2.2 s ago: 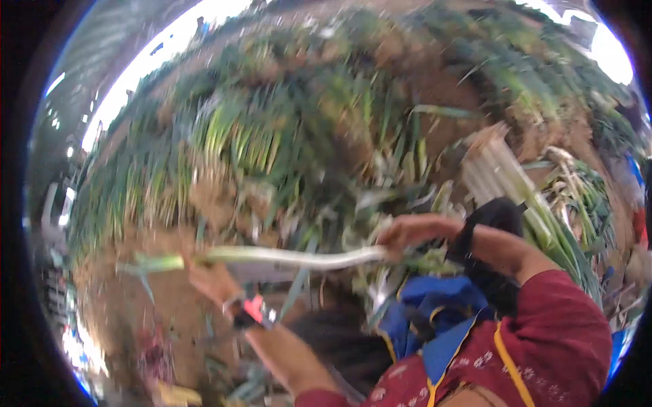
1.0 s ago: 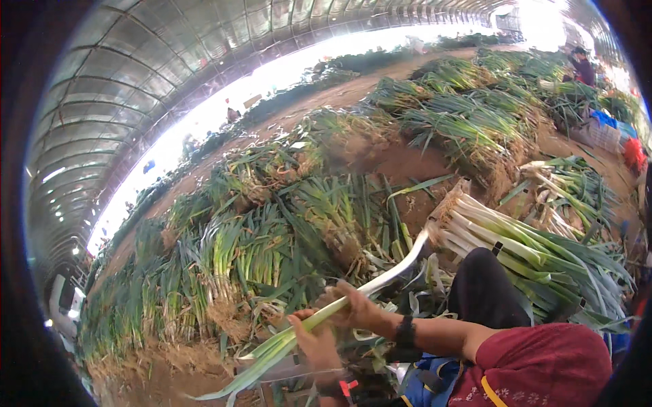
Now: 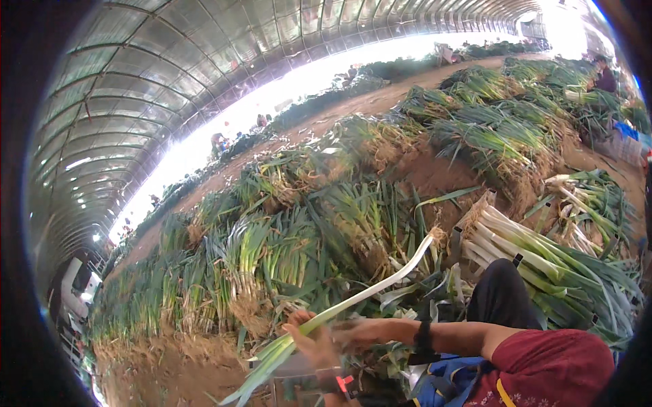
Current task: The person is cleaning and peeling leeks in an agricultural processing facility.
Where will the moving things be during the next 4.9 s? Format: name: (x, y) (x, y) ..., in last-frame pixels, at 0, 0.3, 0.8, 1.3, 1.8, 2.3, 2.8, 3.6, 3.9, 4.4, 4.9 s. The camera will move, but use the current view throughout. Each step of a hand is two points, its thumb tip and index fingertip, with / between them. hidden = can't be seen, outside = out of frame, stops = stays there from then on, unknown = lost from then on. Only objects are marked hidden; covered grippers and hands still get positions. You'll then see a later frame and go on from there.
slender leek with curved white stem: (331, 312) (322, 313) (384, 251) (472, 151) (577, 130) (554, 182) (545, 247) hidden hidden hidden hidden
left hand: (283, 325)/(298, 320) (304, 311)/(314, 304) (294, 312)/(305, 306) (282, 324)/(291, 316) (284, 326)/(287, 320) (292, 326)/(293, 323) (300, 325)/(305, 323) (298, 324)/(301, 321) (299, 322)/(301, 318) (295, 333)/(298, 327) (303, 328)/(306, 324)
right hand: (336, 333)/(333, 341) (340, 315)/(329, 324) (404, 236)/(395, 241) (505, 126)/(490, 126) (586, 60)/(578, 51) (562, 189)/(553, 177) (561, 254)/(555, 246) (507, 202)/(493, 190) (334, 157)/(329, 155) (380, 296)/(394, 294) (373, 286)/(373, 285)

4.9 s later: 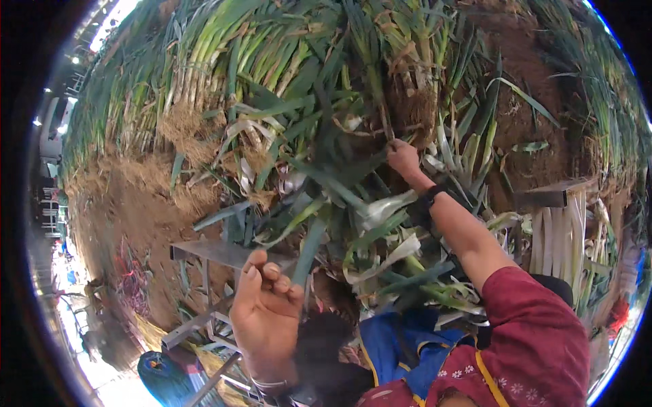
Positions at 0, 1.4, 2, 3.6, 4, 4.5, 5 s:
thick leek with broad green leaves: (378, 94) (390, 164) (402, 236) (307, 216) (267, 223) (194, 255) (217, 228)
long outer leek leaf with white base: hidden hidden hidden (308, 207) (414, 289) (533, 208) hidden
left hand: (250, 272)/(258, 254) (257, 268)/(262, 260) (354, 197)/(373, 193) (241, 232)/(281, 208) (155, 255)/(204, 228) (112, 303)/(132, 277) (138, 266)/(155, 234)
right hand: (388, 148)/(388, 144) (411, 262)/(406, 241) (448, 391)/(441, 359) (329, 294)/(337, 262) (401, 318)/(397, 299) (558, 207)/(554, 194) (420, 236)/(440, 197)

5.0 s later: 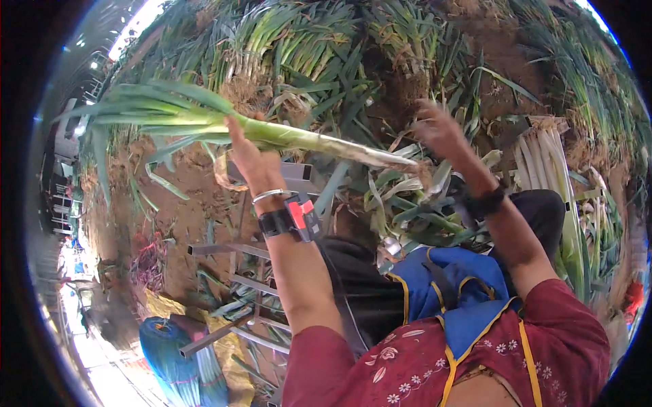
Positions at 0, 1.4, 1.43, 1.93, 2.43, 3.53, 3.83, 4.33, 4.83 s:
thick leek with broad green leaves: (275, 134) (316, 107) (318, 108) (323, 122) (299, 136) (254, 149) (269, 138) (327, 125) (358, 123)
withered outer leek sheath: hidden hidden hidden hidden hidden (506, 117) (465, 117) hidden hidden
thin pale green leaf strip: hidden (185, 156) (189, 164) (194, 160) (174, 172) (167, 209) (166, 218) (201, 152) (275, 137)
left hand: (224, 120)/(237, 115) (305, 108)/(300, 97) (306, 110)/(301, 99) (302, 112)/(292, 100) (278, 112)/(274, 104) (201, 145)/(209, 138) (231, 125)/(233, 120) (276, 103)/(301, 93) (313, 104)/(310, 99)
right hand: (417, 127)/(425, 104) (351, 127)/(352, 106) (351, 129)/(351, 108) (357, 149)/(351, 124) (362, 173)/(346, 149) (529, 106)/(525, 103) (467, 102)/(476, 92) (335, 146)/(333, 120) (363, 144)/(357, 126)

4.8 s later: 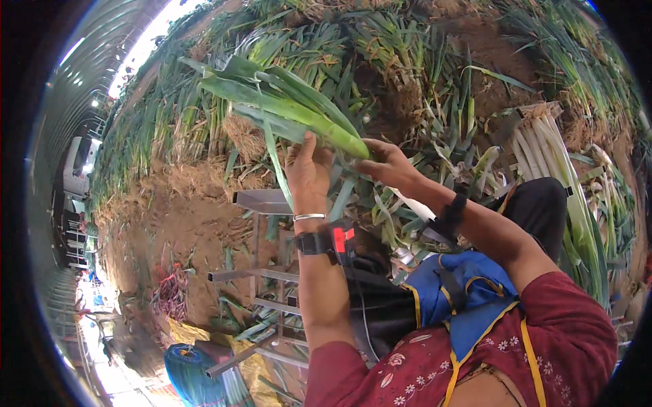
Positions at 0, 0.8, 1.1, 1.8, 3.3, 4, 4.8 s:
thick leek with broad green leaves: (351, 146) (389, 145) (409, 136) (417, 102) (332, 144) (327, 128) (363, 132)
thin pale green leaf strip: (277, 168) (261, 168) (233, 184) (295, 146) hidden hidden hidden
left hand: (307, 134)/(305, 129) (281, 128)/(284, 124) (230, 149)/(238, 137) (358, 162)/(364, 166) (292, 162)/(293, 126) (285, 158)/(272, 126) (329, 135)/(316, 115)
right hand: (358, 165)/(351, 149) (400, 165)/(397, 142) (413, 151)/(413, 126) (415, 119)/(419, 99) (476, 116)/(469, 103) (397, 110)/(390, 110) (338, 161)/(328, 159)

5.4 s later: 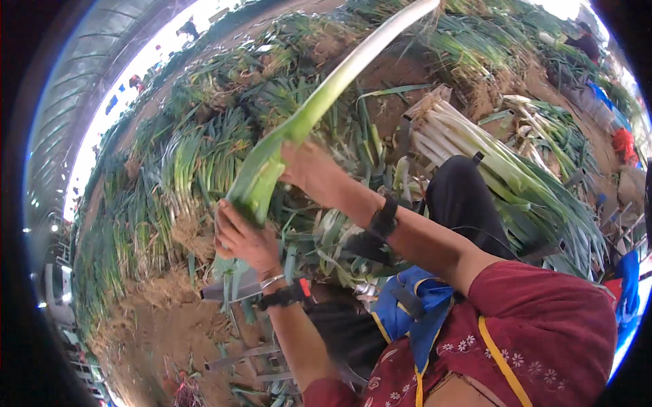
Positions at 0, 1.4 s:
thick leek with broad green leaves: (301, 124) (341, 80)
left hand: (253, 218)/(221, 203) (298, 204)/(264, 194)
right hand: (285, 143)/(272, 143) (350, 88)/(331, 60)

